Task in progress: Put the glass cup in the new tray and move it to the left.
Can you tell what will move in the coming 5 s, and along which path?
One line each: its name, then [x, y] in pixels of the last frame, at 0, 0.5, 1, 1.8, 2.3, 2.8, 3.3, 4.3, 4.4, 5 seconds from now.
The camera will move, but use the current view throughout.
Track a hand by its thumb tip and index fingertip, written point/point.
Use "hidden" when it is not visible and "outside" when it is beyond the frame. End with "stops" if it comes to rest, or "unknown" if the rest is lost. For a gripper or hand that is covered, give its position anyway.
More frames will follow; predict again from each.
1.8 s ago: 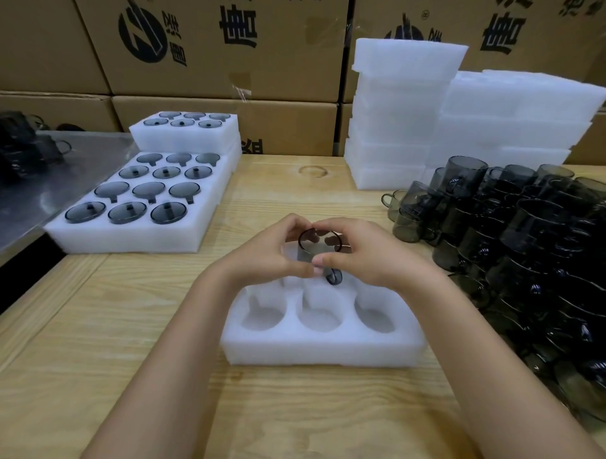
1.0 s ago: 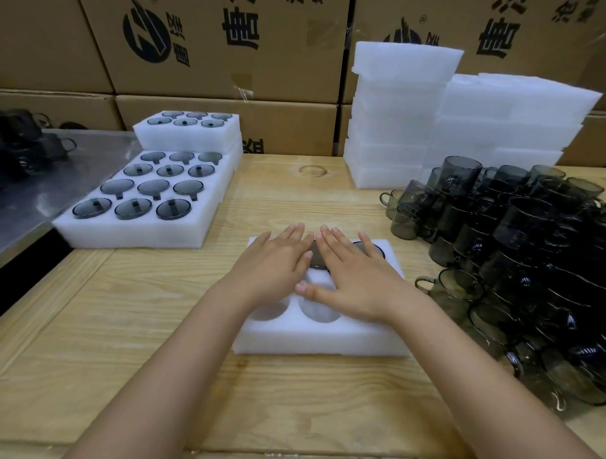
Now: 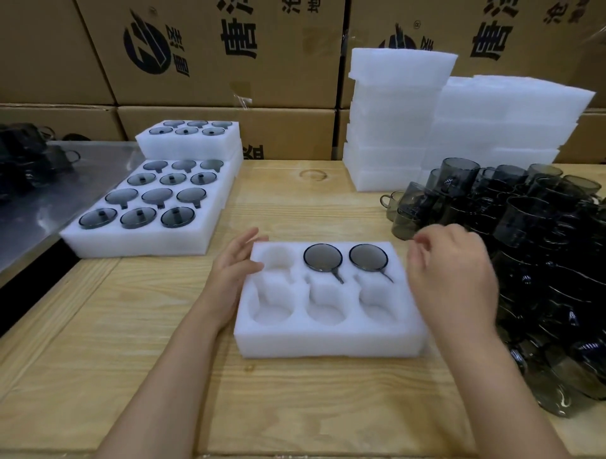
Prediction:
smoky glass cup: [442, 289] [431, 287] [384, 228] [274, 242] [287, 247] [285, 258] [277, 263] [288, 260] stops
smoky glass cup: [522, 222] [522, 222] [522, 222] [522, 222] [522, 222] [522, 222] [522, 222] [516, 206] [480, 207] [394, 262]
left hand: [264, 270]/[263, 232] [261, 270]/[271, 238] [264, 260]/[276, 238] [295, 271]/[277, 232] [282, 257]/[276, 230] [270, 254]/[278, 240] [281, 265]/[282, 231] [280, 262]/[280, 238] [279, 262]/[280, 238] [402, 299]/[402, 208]
right hand: [415, 245]/[421, 245] [445, 283]/[434, 270] [387, 222]/[377, 198] [256, 231]/[270, 201] [276, 241]/[272, 212] [275, 269]/[262, 238] [252, 299]/[274, 238] [496, 212]/[513, 206] [469, 210]/[476, 214] [385, 281]/[398, 277]

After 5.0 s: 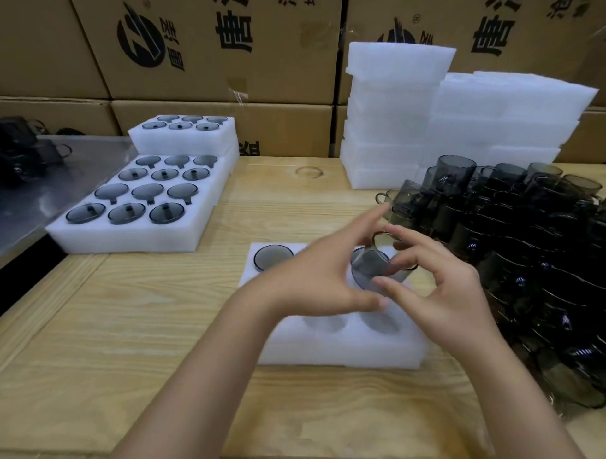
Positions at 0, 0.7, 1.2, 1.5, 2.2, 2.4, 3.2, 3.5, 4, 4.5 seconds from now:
smoky glass cup: [382, 261] [395, 258] [400, 286] [390, 302] [390, 300] [391, 306] [380, 305] stops
left hand: [389, 300]/[392, 206] [403, 294]/[404, 210] [373, 320]/[384, 232] [366, 326]/[383, 251] [397, 346]/[386, 257] [383, 352]/[369, 282] [332, 289]/[336, 247] [241, 242]/[233, 223] [232, 242]/[229, 228] [235, 246]/[236, 233]
right hand: [374, 282]/[386, 277] [376, 271]/[389, 240] [403, 286]/[394, 253] [382, 305]/[380, 270] [373, 328]/[368, 264] [373, 333]/[377, 272] [385, 358]/[385, 276] [400, 261]/[384, 213] [433, 169]/[442, 163] [444, 166]/[442, 158]

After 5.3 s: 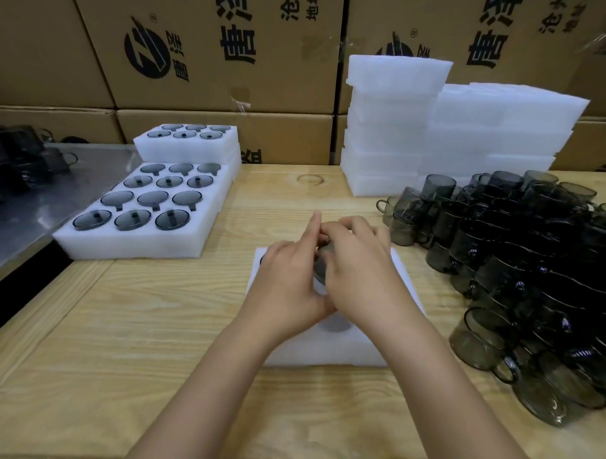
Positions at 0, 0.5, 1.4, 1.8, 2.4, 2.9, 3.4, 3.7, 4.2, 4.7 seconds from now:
smoky glass cup: [324, 260] [342, 263] [335, 298] [330, 300] [331, 310] [318, 305] stops
smoky glass cup: [471, 244] [471, 244] [471, 244] [471, 244] [471, 244] [471, 244] [471, 242] [473, 238] [286, 273] [279, 269]
left hand: [349, 292]/[322, 211] [346, 288]/[328, 223] [295, 267]/[310, 246] [308, 269]/[320, 263] [331, 318]/[316, 288] [351, 337]/[315, 285] [321, 311]/[304, 278] [284, 289]/[288, 275] [300, 304]/[274, 245] [292, 299]/[266, 246]
right hand: [329, 246]/[314, 224] [353, 272]/[341, 229] [318, 312]/[319, 267] [303, 322]/[308, 278] [321, 386]/[336, 299] [325, 353]/[329, 271] [465, 245]/[473, 238] [467, 228]/[475, 239] [283, 265]/[291, 271] [278, 280]/[281, 228]

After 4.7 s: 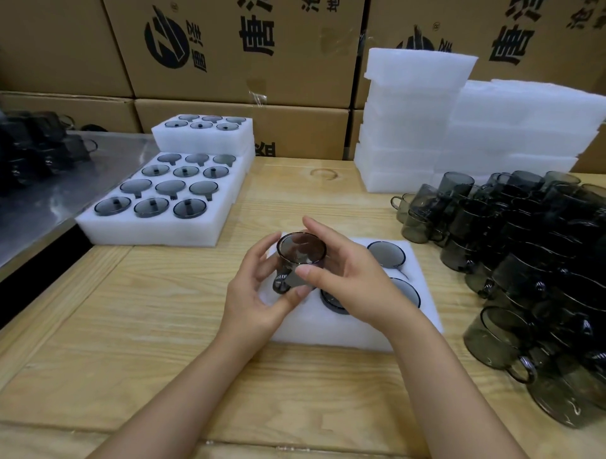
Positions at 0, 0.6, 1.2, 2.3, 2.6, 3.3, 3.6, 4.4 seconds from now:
white foam tray: [346, 301] [346, 301] [346, 301] [346, 301] [344, 289] [320, 243] [306, 223] [180, 149]
smoky glass cup: [340, 251] [340, 251] [340, 251] [340, 251] [340, 251] [329, 203] [315, 185] [195, 130]
smoky glass cup: [295, 247] [295, 247] [295, 247] [295, 247] [295, 247] [285, 194] [275, 176] [167, 127]
smoky glass cup: [405, 293] [405, 293] [405, 293] [405, 293] [405, 293] [371, 251] [347, 224] [212, 137]
smoky glass cup: [332, 302] [332, 302] [332, 302] [332, 302] [332, 302] [318, 235] [295, 210] [180, 134]
smoky glass cup: [299, 259] [300, 267] [284, 279] [293, 289] [289, 292] [265, 232] [247, 208] [143, 133]
left hand: [311, 289]/[285, 237] [280, 260]/[286, 240] [265, 257]/[288, 242] [304, 288]/[303, 256] [265, 257]/[262, 254] [275, 246]/[281, 240] [285, 221]/[276, 224] [179, 132]/[172, 149]
right hand: [296, 270]/[300, 219] [305, 277]/[308, 221] [265, 297]/[282, 249] [315, 334]/[328, 257] [398, 263]/[403, 292] [390, 259]/[403, 227] [375, 259]/[392, 234] [331, 296]/[354, 241]

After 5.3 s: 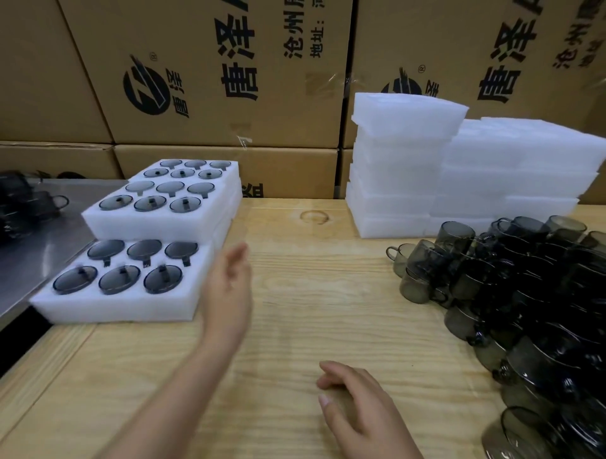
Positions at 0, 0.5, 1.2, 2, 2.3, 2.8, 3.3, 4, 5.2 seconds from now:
white foam tray: [408, 115] [408, 115] [399, 96] [290, 391] [305, 396] [324, 423] stops
smoky glass cup: [472, 282] [472, 282] [472, 282] [472, 282] [472, 282] [472, 282] [472, 280] [384, 312] [387, 308]
left hand: [241, 261]/[245, 244] [302, 324]/[311, 318] [302, 324]/[311, 318] [175, 320]/[192, 303] [236, 334]/[241, 297] [244, 338]/[251, 298] [244, 336]/[253, 299] [226, 323]/[231, 295] [368, 344]/[363, 316]
right hand: [317, 399]/[313, 363] [325, 290]/[328, 270] [413, 125]/[402, 111] [406, 417]/[379, 399] [416, 400]/[371, 359] [427, 313]/[429, 289] [475, 284]/[480, 267] [398, 330]/[401, 336] [377, 320]/[400, 282]

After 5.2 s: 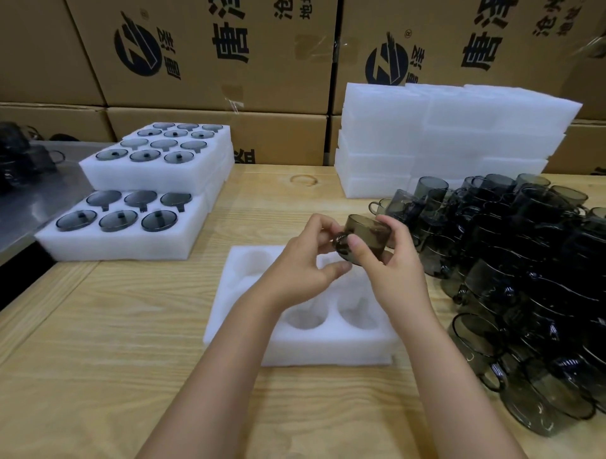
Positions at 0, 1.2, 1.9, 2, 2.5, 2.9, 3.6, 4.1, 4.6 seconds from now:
smoky glass cup: [362, 238] [347, 263] [350, 262] [350, 262] [350, 262] [350, 262] hidden hidden hidden
smoky glass cup: [437, 258] [437, 258] [437, 258] [437, 258] [420, 257] [409, 259] [305, 231] [296, 241] [303, 251]
left hand: [344, 264]/[339, 238] [336, 260]/[348, 240] [245, 267]/[247, 235] [243, 267]/[249, 236] [244, 265]/[248, 236] [241, 263]/[249, 235] [319, 257]/[304, 203] [295, 270]/[306, 229] [303, 282]/[307, 239]
right hand: [350, 239]/[373, 212] [355, 263]/[347, 241] [400, 246]/[400, 235] [405, 248]/[414, 240] [411, 262]/[407, 246] [411, 270]/[403, 243] [305, 236]/[289, 222] [290, 233]/[300, 217] [298, 242]/[311, 227]

